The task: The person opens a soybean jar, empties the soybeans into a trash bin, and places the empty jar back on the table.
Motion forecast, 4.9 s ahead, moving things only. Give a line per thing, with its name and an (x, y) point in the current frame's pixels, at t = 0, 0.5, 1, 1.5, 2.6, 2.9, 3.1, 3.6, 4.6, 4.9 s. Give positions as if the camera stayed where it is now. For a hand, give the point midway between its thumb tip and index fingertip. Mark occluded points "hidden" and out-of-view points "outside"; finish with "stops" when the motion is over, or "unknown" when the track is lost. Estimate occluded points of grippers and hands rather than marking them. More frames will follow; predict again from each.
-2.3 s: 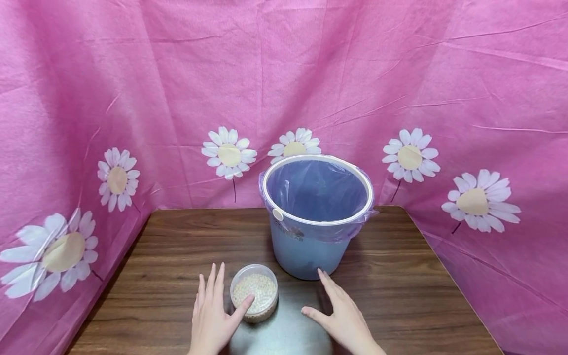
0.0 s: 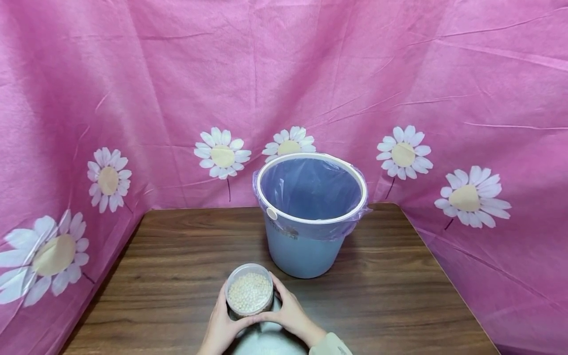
clear plastic jar: (250, 295) (250, 294) (254, 290) (258, 283) (269, 284) (273, 285) stops
round translucent plastic lid: (249, 289) (249, 288) (253, 284) (257, 276) (269, 277) (273, 278) stops
left hand: (246, 301) (247, 300) (250, 297) (254, 288) (268, 288) (271, 287) stops
right hand: (267, 297) (265, 294) (268, 290) (273, 282) (281, 282) (283, 283) (283, 283) (283, 283) (292, 280) (289, 282)

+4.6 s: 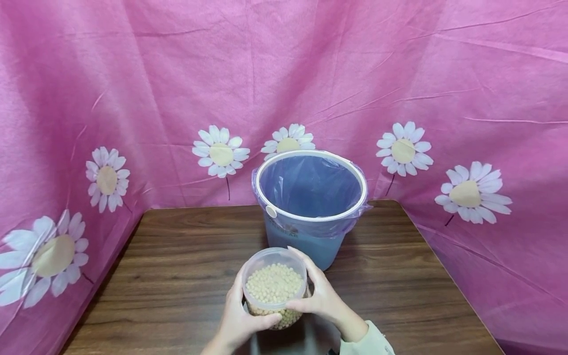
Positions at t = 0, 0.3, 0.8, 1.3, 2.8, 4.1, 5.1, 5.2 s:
clear plastic jar: (275, 288) (276, 285) (275, 289) (276, 292) (277, 298) (261, 287) (252, 263) (249, 261)
round translucent plastic lid: (274, 278) (276, 276) (275, 279) (277, 281) (278, 280) (311, 260) (349, 269) (352, 269)
left hand: (274, 288) (275, 287) (275, 290) (276, 292) (274, 295) (256, 285) (249, 263) (247, 260)
right hand: (292, 278) (289, 280) (289, 280) (292, 279) (297, 276) (327, 264) (366, 275) (369, 276)

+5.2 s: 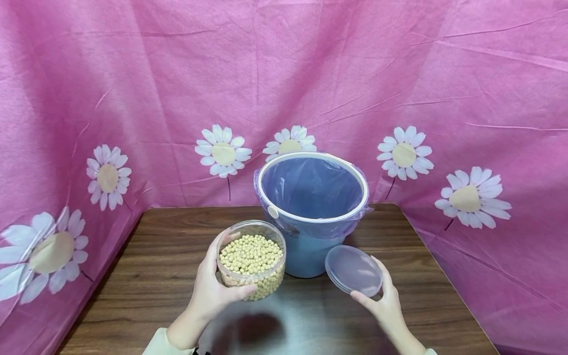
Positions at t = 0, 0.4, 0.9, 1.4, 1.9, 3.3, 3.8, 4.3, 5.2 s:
clear plastic jar: (251, 260) (245, 247) (240, 235) (240, 225) (239, 216) (239, 195) (240, 189) (242, 181) (251, 173)
round translucent plastic lid: (353, 271) (364, 273) (372, 279) stops
left hand: (249, 259) (242, 245) (238, 233) (240, 222) (238, 213) (236, 185) (238, 180) (245, 170) (257, 161)
right hand: (370, 278) (381, 280) (388, 284) (389, 289) (389, 293) (390, 249) (391, 210) (378, 183) (361, 177)

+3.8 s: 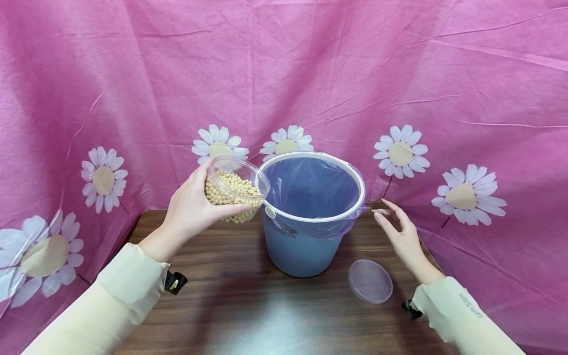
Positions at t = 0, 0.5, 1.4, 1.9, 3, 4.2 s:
clear plastic jar: (237, 189) (238, 181) (248, 173) (249, 169) stops
left hand: (234, 180) (241, 171) (254, 161) (258, 162) (259, 158) (265, 158)
right hand: (387, 209) (375, 182) (358, 177) stops

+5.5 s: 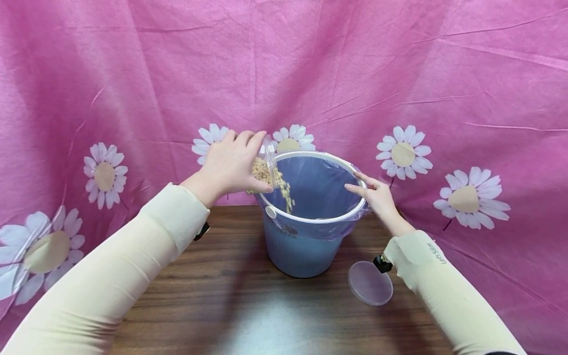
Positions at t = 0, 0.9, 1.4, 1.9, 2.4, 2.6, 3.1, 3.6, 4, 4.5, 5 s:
clear plastic jar: (257, 164) (258, 162) (261, 160) (264, 160) (266, 160) (268, 160) (273, 159) (276, 158) (280, 158) (285, 163) (281, 164)
left hand: (273, 161) (273, 162) (275, 160) (277, 161) (280, 161) (281, 163) (286, 164) (289, 158) (294, 159) (298, 165) (290, 165)

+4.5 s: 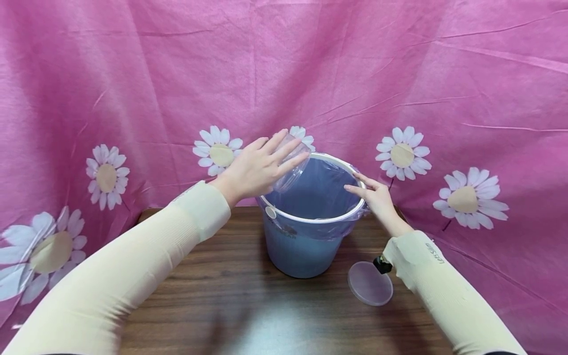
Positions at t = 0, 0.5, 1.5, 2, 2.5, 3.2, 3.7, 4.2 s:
clear plastic jar: (284, 164) (280, 164) (274, 174) (263, 190) (253, 201) (235, 220) (227, 231) (230, 247)
left hand: (297, 165) (289, 166) (272, 174) (259, 190) (250, 203) (230, 225) (223, 236) (228, 254)

